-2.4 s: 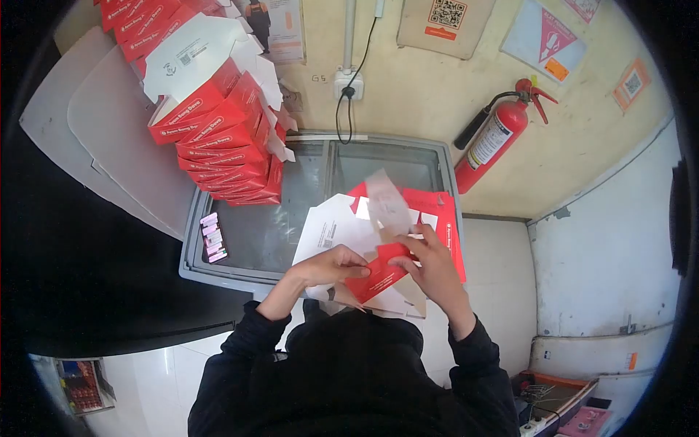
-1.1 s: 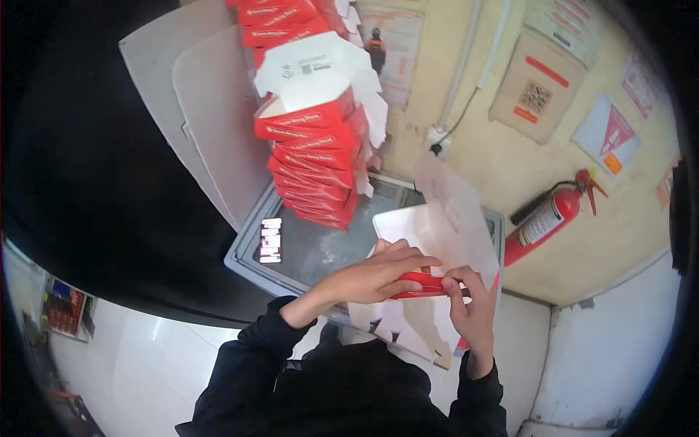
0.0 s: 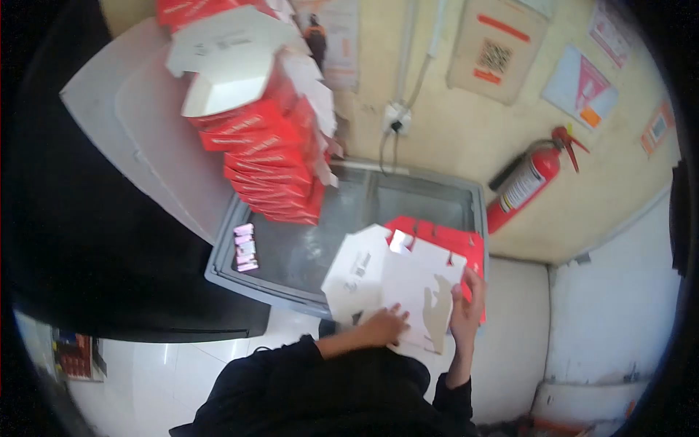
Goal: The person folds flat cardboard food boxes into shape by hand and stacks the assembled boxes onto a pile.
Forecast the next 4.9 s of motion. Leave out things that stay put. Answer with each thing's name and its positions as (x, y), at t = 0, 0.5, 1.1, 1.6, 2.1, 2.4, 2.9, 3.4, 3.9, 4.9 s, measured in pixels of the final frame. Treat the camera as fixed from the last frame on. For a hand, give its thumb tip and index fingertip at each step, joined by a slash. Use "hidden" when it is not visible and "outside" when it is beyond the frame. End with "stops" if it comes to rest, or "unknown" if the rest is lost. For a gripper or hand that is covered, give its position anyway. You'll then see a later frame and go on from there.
red and white cardboard food box: (399, 286) (406, 279) (403, 269) (402, 259) (413, 256) (411, 254) (396, 253) (414, 260) (410, 262) (396, 184)
left hand: (395, 343)/(404, 324) (409, 302)/(409, 300) (418, 293)/(421, 291) (374, 273)/(372, 270) (401, 290)/(408, 273) (388, 300)/(396, 284) (400, 290)/(408, 283) (399, 296)/(398, 301) (385, 292)/(399, 267) (381, 272)/(407, 237)
right hand: (455, 285)/(464, 268) (445, 336)/(454, 316) (437, 299)/(438, 293) (433, 289)/(432, 280) (410, 290)/(418, 273) (432, 281)/(432, 268) (424, 308)/(437, 275) (427, 276)/(435, 258) (421, 284)/(432, 281) (413, 245)/(408, 232)

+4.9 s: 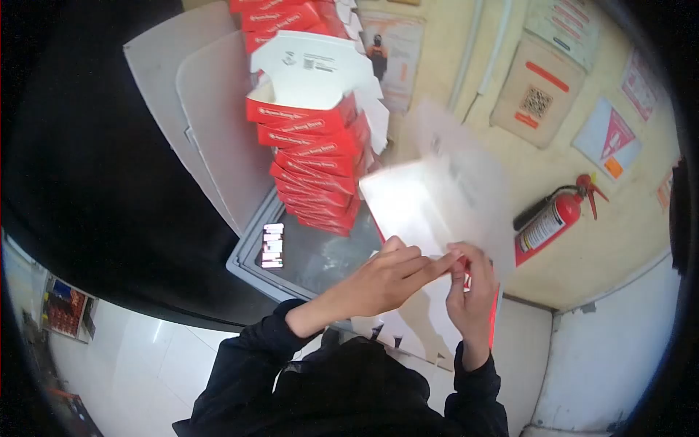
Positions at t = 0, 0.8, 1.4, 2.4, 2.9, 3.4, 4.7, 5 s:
red and white cardboard food box: (437, 208) (294, 79) stops
red and white cardboard food box: (421, 322) (419, 303) (431, 288) (436, 280) (427, 279) (431, 278) (432, 267) (452, 296)
left hand: (422, 281)/(452, 252) (411, 353)/(423, 337) (429, 311)/(425, 312) (442, 305)/(439, 303) (395, 289)/(400, 277) (408, 292)/(427, 275) (449, 304)/(457, 282) (433, 324)/(440, 318)
right hand: (453, 260)/(452, 248) (486, 303)/(501, 287) (475, 342)/(477, 331) (457, 313)/(459, 309) (453, 304)/(454, 297) (436, 307)/(438, 297) (411, 323)/(447, 299) (466, 297)/(465, 280)

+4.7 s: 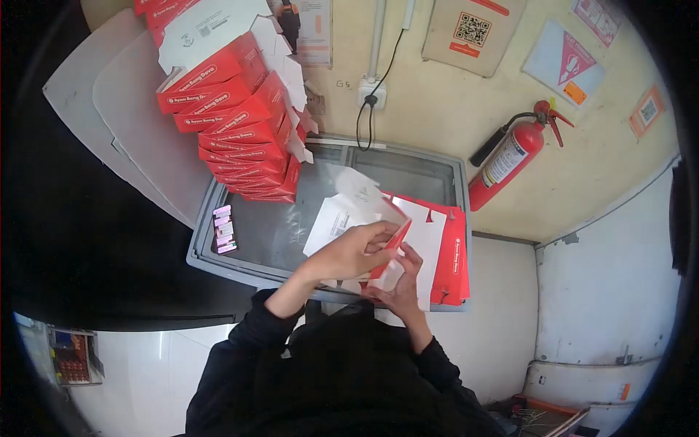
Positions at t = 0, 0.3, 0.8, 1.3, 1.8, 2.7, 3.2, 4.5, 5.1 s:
red and white cardboard food box: (374, 219) (401, 247) (393, 246) (392, 248) (392, 239) outside (209, 48) stops
red and white cardboard food box: (421, 235) (421, 235) (421, 235) (421, 235) (421, 235) (421, 235) (421, 235) (407, 252) (417, 254)
left hand: (394, 257)/(402, 231) (383, 281)/(393, 273) (367, 260)/(366, 266) (373, 272)/(371, 265) (373, 269)/(382, 243) (235, 31)/outside (334, 130)/(326, 101) (389, 276)/(388, 277) (391, 251)/(384, 261)
right hand: (366, 282)/(398, 251) (417, 246)/(412, 227) (417, 266)/(421, 250) (403, 268)/(405, 256) (397, 255)/(405, 255) (322, 158)/(355, 89) (392, 227)/(409, 196) (431, 301)/(431, 286) (444, 269)/(444, 260)

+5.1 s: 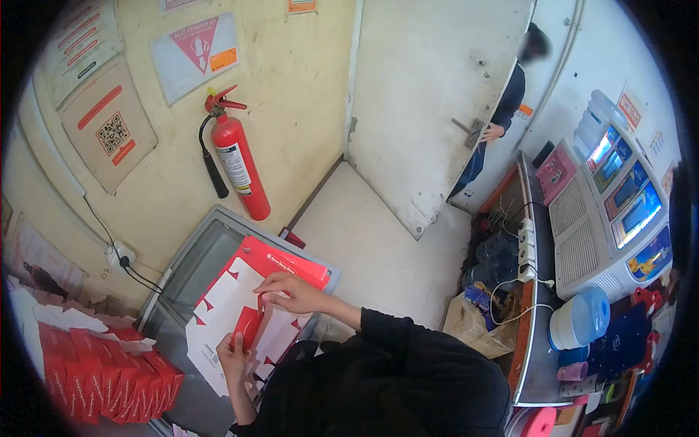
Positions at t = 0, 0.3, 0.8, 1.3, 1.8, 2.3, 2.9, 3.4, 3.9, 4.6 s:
red and white cardboard food box: (235, 322) (234, 321) (231, 322) (230, 321) (191, 327) (174, 312) (191, 304) (189, 277) (209, 344) (190, 283)
left hand: (238, 331)/(247, 338) (231, 329)/(241, 335) (237, 327)/(240, 332) (219, 354)/(218, 337) (200, 349)/(188, 341) (188, 339)/(184, 332) (208, 342)/(185, 325) (213, 348)/(188, 325) (230, 363)/(231, 359) (190, 304)/(191, 301)
right hand: (265, 300)/(259, 294) (262, 300)/(254, 291) (249, 315)/(250, 312) (243, 312)/(242, 305) (211, 338)/(208, 336) (203, 328)/(196, 319) (202, 334)/(195, 309) (212, 313)/(226, 270) (209, 338)/(196, 330) (202, 286)/(190, 273)

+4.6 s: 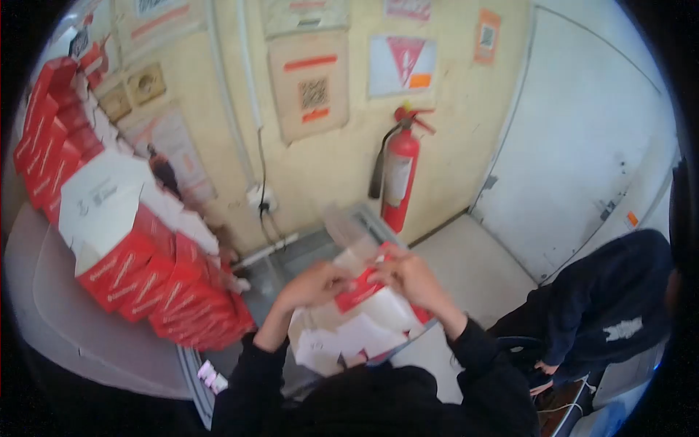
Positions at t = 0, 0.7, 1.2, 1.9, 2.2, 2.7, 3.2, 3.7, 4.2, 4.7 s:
red and white cardboard food box: (355, 268) (301, 272) (104, 183) (93, 235) (93, 235) (93, 235) hidden hidden hidden hidden
red and white cardboard food box: (349, 328) (349, 328) (349, 328) (344, 319) (347, 334) (346, 342) (343, 329) (342, 328) (329, 329) (324, 340)
left hand: (350, 287)/(347, 284) (287, 305)/(281, 285) (245, 401)/(185, 402) (377, 342)/(372, 338) (382, 342)/(368, 339) (381, 341)/(373, 343) (357, 329)/(355, 330) (358, 343)/(352, 336) (339, 351)/(337, 350) (337, 352)/(336, 353)
right hand: (374, 278)/(367, 261) (319, 289)/(322, 279) (156, 181)/(161, 157) (327, 284)/(315, 275) (390, 301)/(383, 296) (412, 298)/(396, 292) (383, 307)/(377, 300) (380, 310)/(377, 307) (367, 335)/(359, 335) (359, 341)/(352, 343)

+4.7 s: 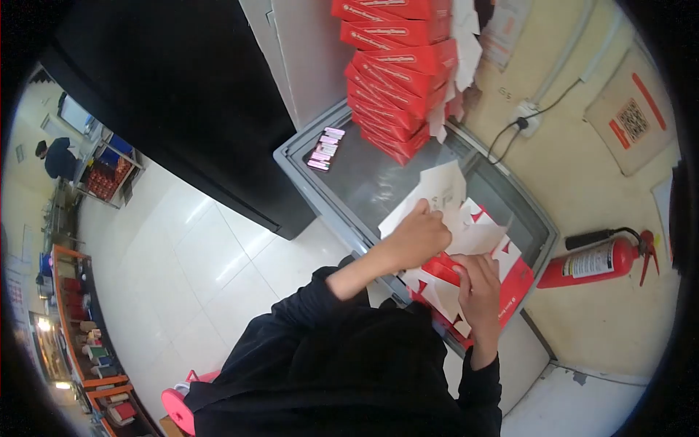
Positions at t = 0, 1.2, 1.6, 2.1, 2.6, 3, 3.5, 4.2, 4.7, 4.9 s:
red and white cardboard food box: (450, 227) (461, 181) (461, 178) (453, 172) (450, 176) (424, 168) (398, 157) (446, 194) (442, 195) (438, 190)
left hand: (434, 248)/(433, 248) (314, 141)/(318, 124) (316, 140)/(320, 124) (309, 146)/(313, 131) (310, 150)/(320, 136) (346, 183)/(358, 176) (374, 189)/(387, 175) (314, 164)/(316, 150) (314, 166)/(314, 152) (316, 167)/(317, 156)
right hand: (460, 267)/(457, 259) (451, 216)/(458, 214) (451, 216)/(457, 213) (443, 208)/(449, 206) (436, 215)/(440, 212) (415, 202)/(419, 194) (413, 201)/(446, 211) (442, 223)/(444, 221) (433, 222)/(440, 225) (429, 216)/(440, 223)

